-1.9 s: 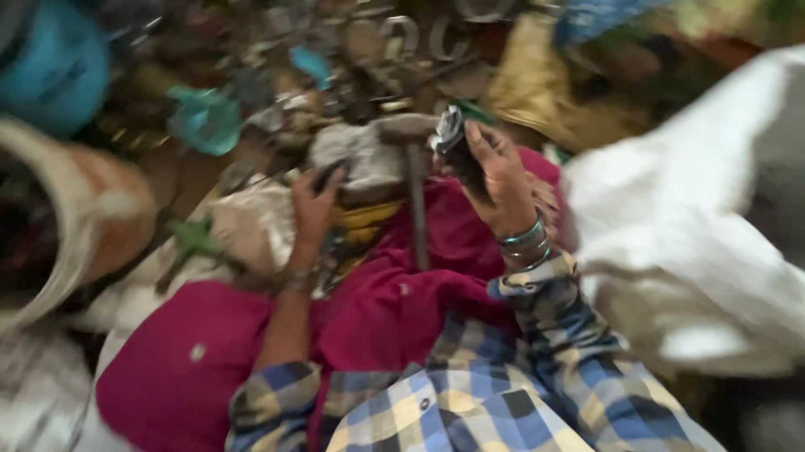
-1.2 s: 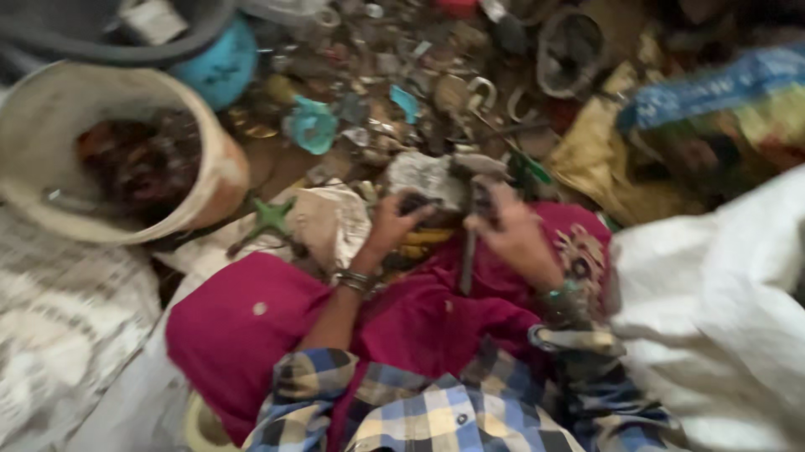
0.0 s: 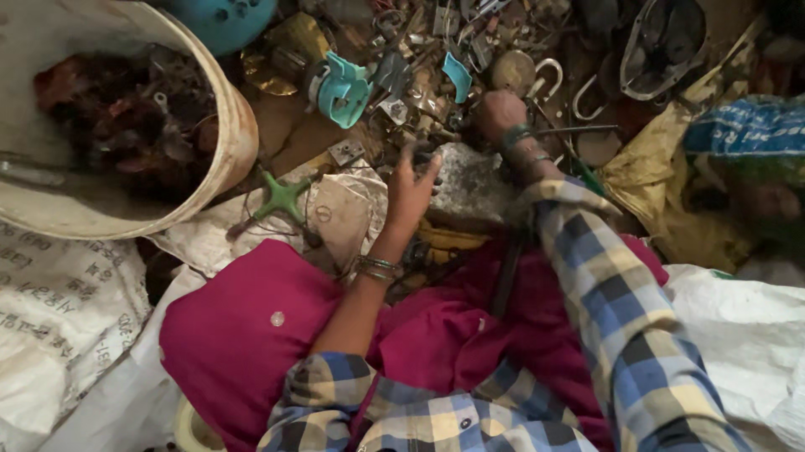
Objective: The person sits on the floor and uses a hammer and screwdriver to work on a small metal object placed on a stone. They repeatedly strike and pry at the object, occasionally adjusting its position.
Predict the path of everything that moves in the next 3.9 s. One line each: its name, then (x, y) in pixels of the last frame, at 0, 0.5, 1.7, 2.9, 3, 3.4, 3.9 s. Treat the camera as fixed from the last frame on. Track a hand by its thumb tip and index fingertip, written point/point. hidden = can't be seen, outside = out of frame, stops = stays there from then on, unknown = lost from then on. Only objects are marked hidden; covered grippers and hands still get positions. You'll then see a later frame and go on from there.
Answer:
short-handled sledge hammer: (514, 245) (514, 245) (514, 245) (524, 210) (518, 210) (531, 206) (580, 207)
small motor with silver metal brackets: hidden hidden (497, 182) (454, 184) (449, 184) stops
left hand: (438, 157)/(426, 143) (439, 158)/(426, 144) (480, 182)/(484, 163) (455, 204)/(443, 162) (454, 204)/(440, 164) (446, 206)/(441, 165) (446, 205)/(438, 166)
right hand: (480, 113)/(491, 113) (499, 112)/(510, 109) (532, 193)/(520, 165) (515, 246)/(513, 230) (510, 240)/(499, 233) (527, 212)/(516, 229) (529, 254)/(549, 243)

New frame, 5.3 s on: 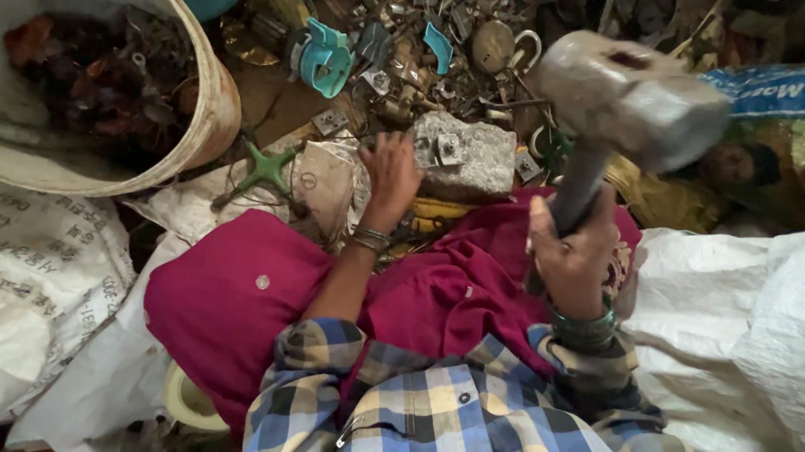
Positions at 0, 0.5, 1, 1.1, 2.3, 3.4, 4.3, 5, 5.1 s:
short-handled sledge hammer: (597, 144) (493, 183) (500, 194) (499, 196) (506, 188) (496, 189) (484, 182) stops
small motor with silver metal brackets: (421, 151) (420, 145) (446, 151) (449, 155) (494, 199) (418, 117) (423, 142) stops
left hand: (422, 170)/(410, 132) (417, 161)/(405, 128) (421, 140)/(442, 139) (428, 142)/(446, 137) (483, 206)/(490, 192) (424, 139)/(421, 117) (412, 132)/(414, 123) (408, 127)/(412, 129) (409, 128)/(412, 129)
right hand: (530, 204)/(555, 198) (484, 209)/(487, 201) (487, 218)/(507, 200) (493, 216)/(511, 196) (512, 199)/(500, 189) (483, 192)/(510, 168) (561, 151)/(569, 142) (546, 168)/(549, 161) (551, 173)/(553, 167)

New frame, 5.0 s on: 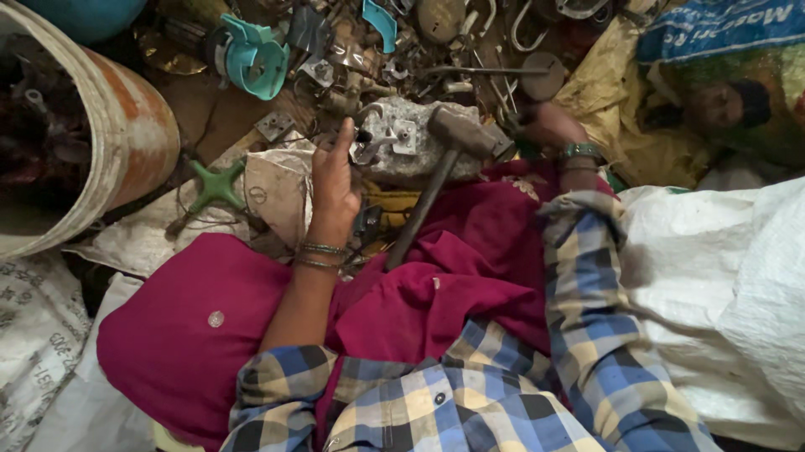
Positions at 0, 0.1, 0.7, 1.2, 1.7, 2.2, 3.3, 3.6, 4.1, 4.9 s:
green-handled screwdriver: hidden hidden hidden hidden (543, 127) (528, 178) (470, 219) (469, 216) (471, 218) (464, 229)
small motor with silver metal brackets: (367, 136) (369, 136) (373, 136) (369, 135) (366, 136) (369, 142) (387, 173) (388, 174) (388, 176) (378, 188)
left hand: (347, 121)/(353, 121) (348, 122)/(355, 121) (355, 124)/(362, 123) (352, 122)/(362, 120) (349, 123)/(358, 121) (351, 121)/(361, 122) (376, 137)/(391, 143) (378, 138)/(388, 145) (382, 142)/(391, 145) (381, 151)/(380, 153)
right hand: (518, 135)/(522, 126) (523, 141)/(527, 132) (527, 136)/(529, 133) (517, 124)/(526, 122) (548, 123)/(554, 134) (557, 196)/(540, 184) (515, 253)/(500, 236) (512, 248)/(496, 231) (513, 250)/(497, 233) (492, 261)/(486, 235)

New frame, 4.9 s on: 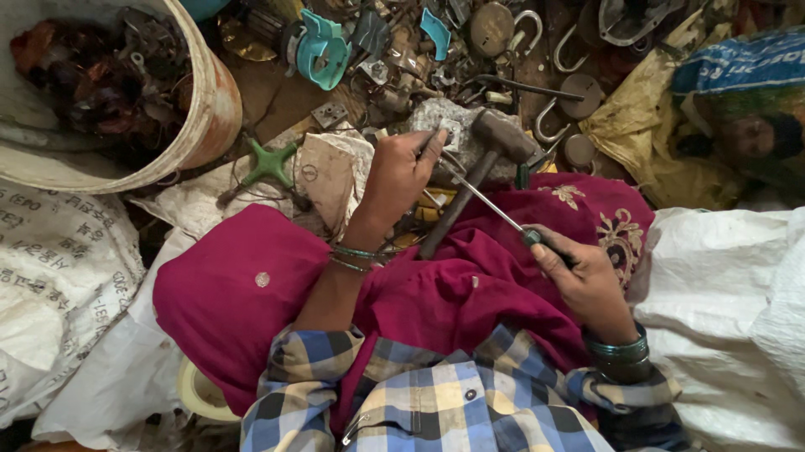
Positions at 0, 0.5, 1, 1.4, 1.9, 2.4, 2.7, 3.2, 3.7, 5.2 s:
green-handled screwdriver: (509, 221) (508, 221) (509, 218) (505, 223) (503, 222) (505, 220) (502, 229) (503, 224) (529, 221) (515, 229)
left hand: (446, 134)/(440, 140) (448, 136)/(446, 137) (444, 137)/(441, 135) (449, 140)/(443, 135) (449, 142)/(445, 139) (449, 140)/(444, 138) (451, 144)/(447, 140) (451, 145)/(447, 143) (448, 132)/(453, 147) (456, 137)/(452, 152)
right hand: (535, 251)/(530, 228) (528, 250)/(530, 226) (528, 244)/(531, 214) (540, 238)/(519, 234) (522, 248)/(517, 227) (522, 251)/(521, 223) (536, 249)/(513, 238) (520, 251)/(525, 225) (549, 255)/(547, 229) (538, 258)/(529, 235)

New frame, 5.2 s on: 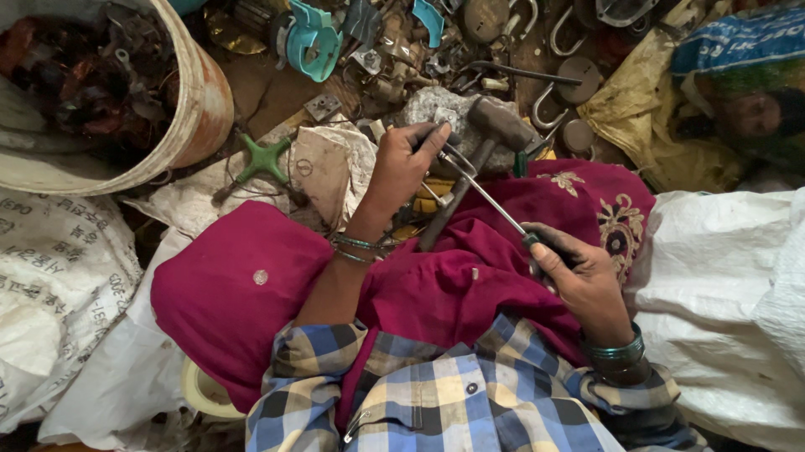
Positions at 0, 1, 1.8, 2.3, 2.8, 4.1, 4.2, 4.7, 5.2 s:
green-handled screwdriver: (512, 221) (510, 231) (505, 235) (506, 234) (506, 235) (500, 238) (501, 239) (501, 238) (498, 226)
left hand: (449, 129)/(446, 145) (447, 129)/(458, 141) (453, 134)/(462, 147) (453, 137)/(461, 150) (453, 136)/(457, 149) (453, 135)/(456, 136) (453, 134)/(456, 135) (449, 132)/(454, 138) (429, 122)/(445, 127)
right hand: (536, 250)/(527, 227) (535, 260)/(529, 232) (527, 267)/(525, 237) (525, 263)/(525, 234) (524, 263)/(524, 233) (527, 270)/(513, 245) (525, 268)/(513, 243) (516, 267)/(513, 238) (520, 258)/(515, 232)

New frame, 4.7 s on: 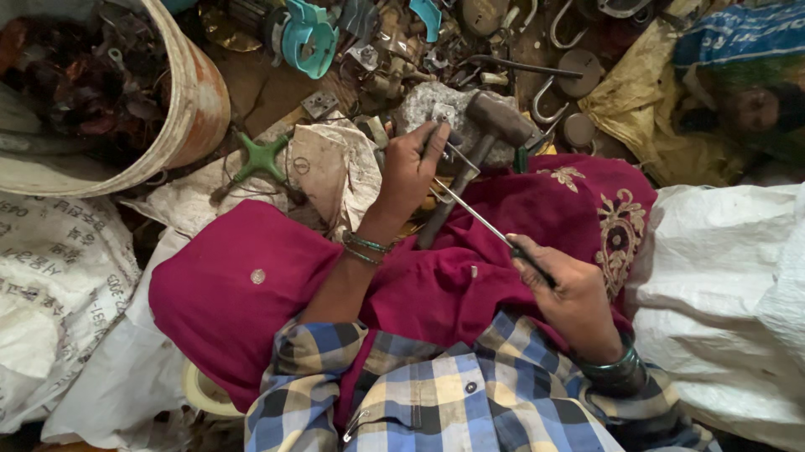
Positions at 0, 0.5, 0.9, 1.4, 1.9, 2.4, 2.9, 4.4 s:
green-handled screwdriver: (499, 235) (497, 222) (508, 218) (509, 219) (514, 226) (513, 225) (514, 220) (513, 218)
small motor with silver metal brackets: (440, 164) (433, 151) (437, 156) (443, 164) (452, 169) (445, 176) stops
left hand: (446, 128)/(453, 134) (426, 119)/(443, 123) (437, 121)/(451, 132) (445, 127)/(457, 140) (456, 140)/(457, 138) (452, 143)/(450, 130) stops
right hand: (515, 264)/(512, 234) (519, 254)/(514, 229) (527, 249)/(520, 223) (531, 248)/(520, 225) (546, 244)/(522, 235) (535, 247)/(520, 226) (528, 251)/(523, 220) (536, 244)/(520, 213)

